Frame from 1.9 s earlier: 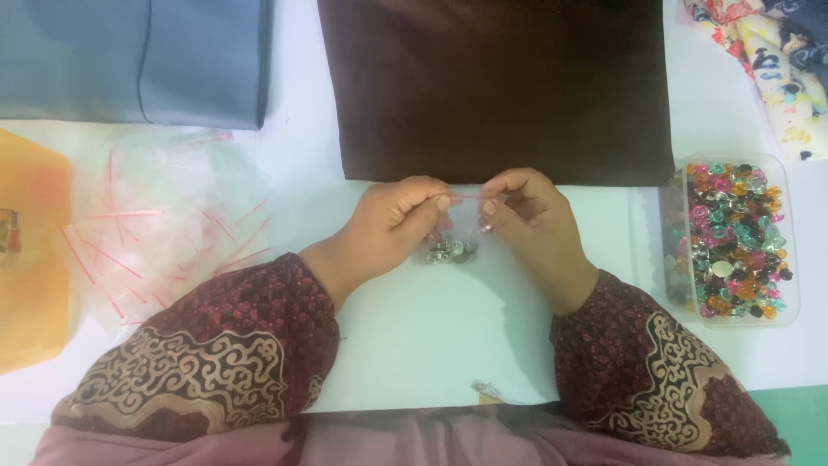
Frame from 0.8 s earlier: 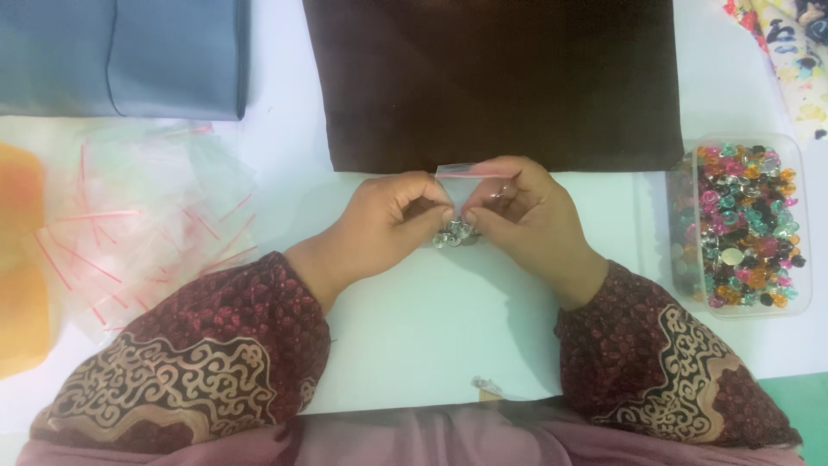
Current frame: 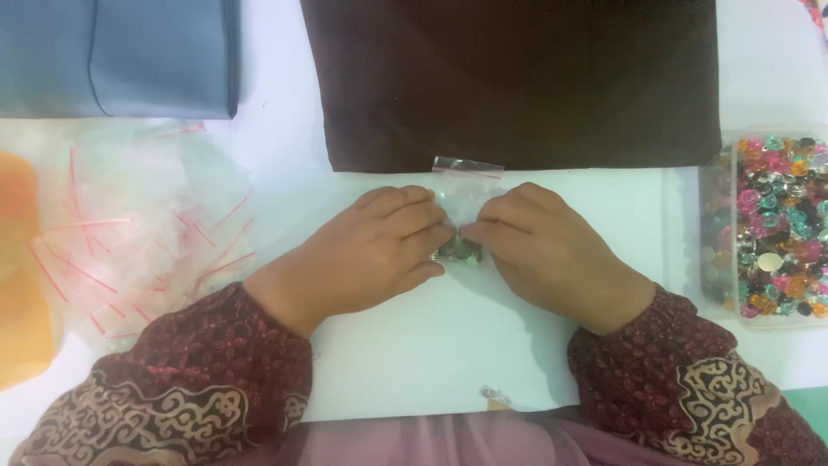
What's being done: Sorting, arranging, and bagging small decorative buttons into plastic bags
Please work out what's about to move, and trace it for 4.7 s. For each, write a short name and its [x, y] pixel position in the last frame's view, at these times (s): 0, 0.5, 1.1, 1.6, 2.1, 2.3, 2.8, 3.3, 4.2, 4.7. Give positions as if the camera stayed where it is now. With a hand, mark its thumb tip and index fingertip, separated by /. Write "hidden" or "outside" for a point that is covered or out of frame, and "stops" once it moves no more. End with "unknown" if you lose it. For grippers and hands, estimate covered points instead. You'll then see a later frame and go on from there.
small zip bag of silver buttons: [462, 217] [451, 230] [451, 232] [452, 236] [454, 233] [453, 225] [459, 238] [453, 240] stops
left hand: [446, 266]/[446, 230] [427, 282]/[432, 244] [427, 273]/[434, 246] [420, 263]/[421, 251] [435, 280]/[430, 250] [437, 257]/[430, 252] [449, 253]/[441, 258] [457, 299]/[442, 267] [440, 277]/[432, 270] [436, 301]/[430, 273]
right hand: [481, 234]/[474, 238] [483, 250]/[469, 245] [485, 248]/[472, 247] [487, 246]/[477, 253] [498, 245]/[486, 250] [475, 278]/[473, 254] [476, 253]/[479, 253] [472, 279]/[468, 265] [469, 260]/[462, 236] [464, 263]/[458, 261]

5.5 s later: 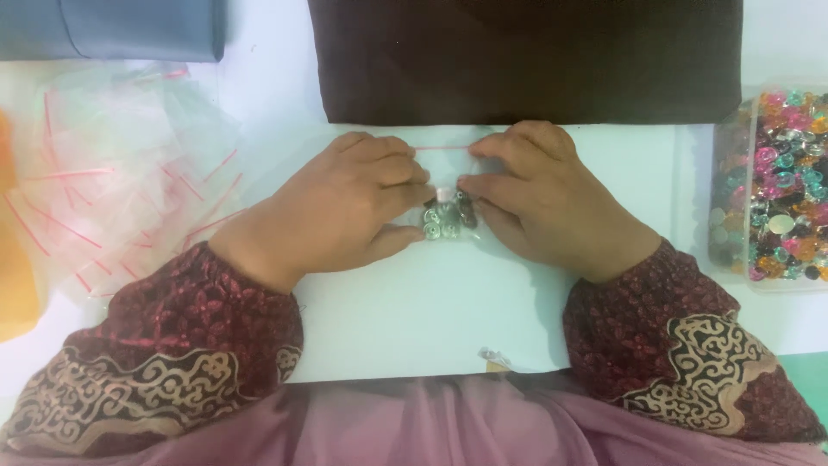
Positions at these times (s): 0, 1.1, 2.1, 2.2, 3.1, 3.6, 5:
small zip bag of silver buttons: [446, 192] [434, 207] [428, 232] [421, 236] [424, 240] [420, 243] [407, 230]
left hand: [427, 231]/[430, 192] [394, 236]/[409, 220] [390, 252]/[398, 240] [388, 242]/[390, 233] [407, 210]/[403, 196] [408, 223]/[419, 193] [397, 200]/[407, 202]
right hand: [472, 197]/[466, 185] [476, 206]/[461, 209] [465, 214]/[455, 220] [474, 197]/[459, 201] [449, 206]/[450, 196] [447, 235]/[439, 215] [458, 192]/[439, 184]

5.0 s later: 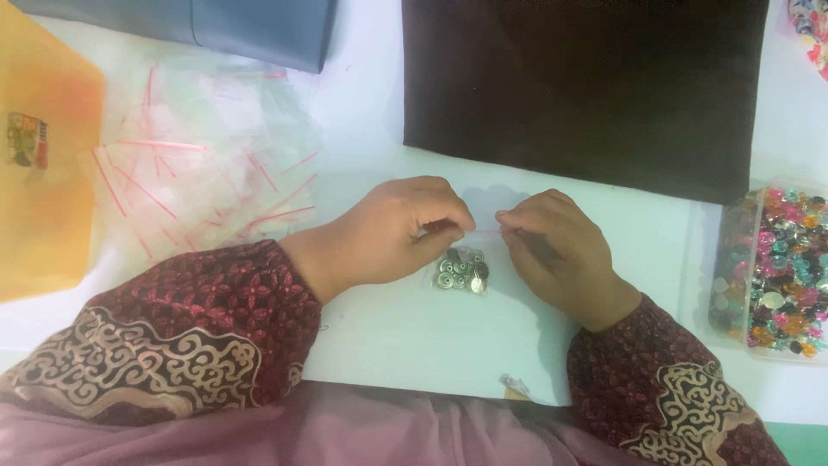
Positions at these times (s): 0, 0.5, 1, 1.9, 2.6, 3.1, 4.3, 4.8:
small zip bag of silver buttons: [464, 255] [465, 248] [470, 252] [463, 261] outside outside hidden hidden
left hand: [458, 227]/[469, 230] [442, 193]/[458, 177] [446, 239]/[447, 233] [451, 226]/[449, 213] outside outside [573, 318]/[576, 323] [570, 279]/[576, 284]
right hand: [508, 230]/[498, 219] [526, 211]/[518, 207] [502, 226]/[487, 233] [489, 227]/[493, 226] outside outside [517, 290]/[526, 261] [522, 266]/[552, 262]

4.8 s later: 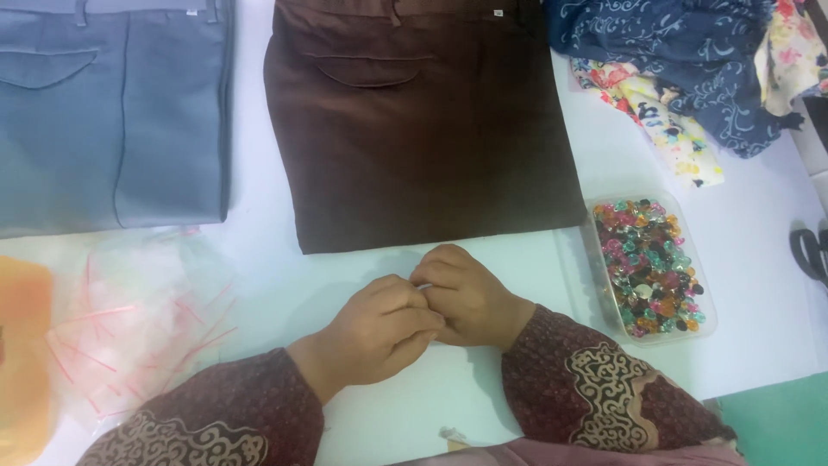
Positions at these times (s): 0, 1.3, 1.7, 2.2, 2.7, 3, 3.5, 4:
left hand: [435, 321]/[439, 324] [417, 320]/[418, 293] [411, 321]/[410, 305] [408, 328]/[408, 303] [364, 339]/[355, 326] [358, 342]/[353, 327] [355, 340]/[354, 324] [369, 348]/[367, 323]
right hand: [402, 321]/[431, 310] [465, 260]/[454, 272] [456, 263]/[448, 272] [455, 265]/[450, 272] [418, 318]/[399, 319] [418, 315]/[403, 320] stops

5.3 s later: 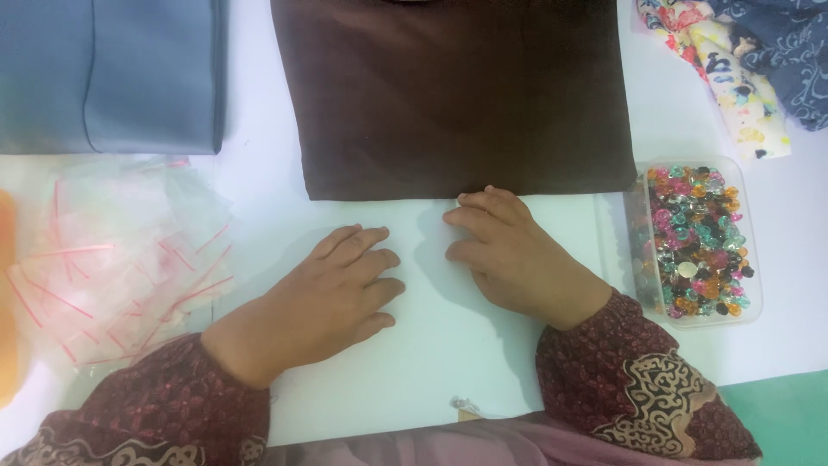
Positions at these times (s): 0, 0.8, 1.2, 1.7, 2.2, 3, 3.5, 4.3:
left hand: [391, 321]/[389, 293] [386, 313]/[395, 285] [388, 309]/[397, 285] [412, 356]/[423, 322] [447, 465]/[463, 459] [662, 344]/[675, 300] [631, 343]/[665, 309] [628, 339]/[666, 312]
right hand: [470, 254]/[460, 260] [473, 245]/[474, 263] [462, 244]/[445, 246] [442, 302]/[446, 306] [524, 427]/[525, 421] [686, 298]/[693, 274] [693, 286]/[700, 264] [785, 323]/[783, 314]

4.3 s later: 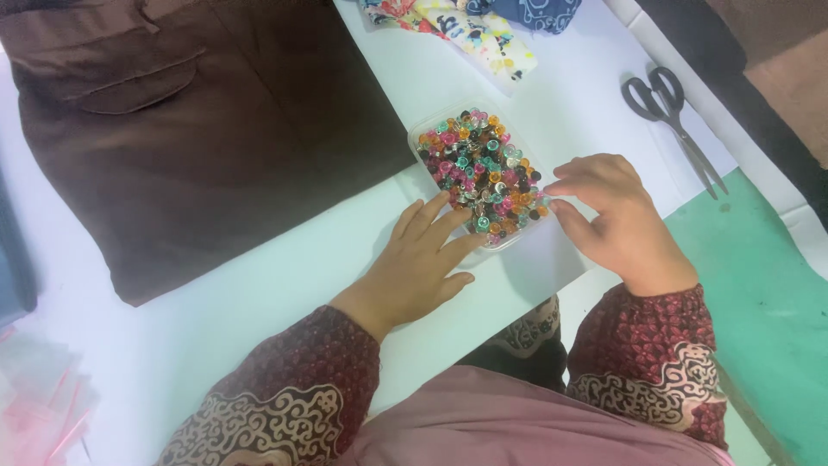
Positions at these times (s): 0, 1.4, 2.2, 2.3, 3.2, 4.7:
small silver button: hidden hidden hidden hidden [452, 162] [282, 306]
left hand: [469, 276]/[480, 239] [445, 190]/[432, 158] [457, 202]/[441, 177] [455, 202]/[441, 176] [462, 215]/[445, 178] [276, 315]/[277, 301]
right hand: [555, 202]/[546, 197] [463, 151]/[457, 137] [464, 151]/[458, 142] [462, 156]/[459, 145] [460, 169]/[464, 163] [280, 302]/[296, 302]

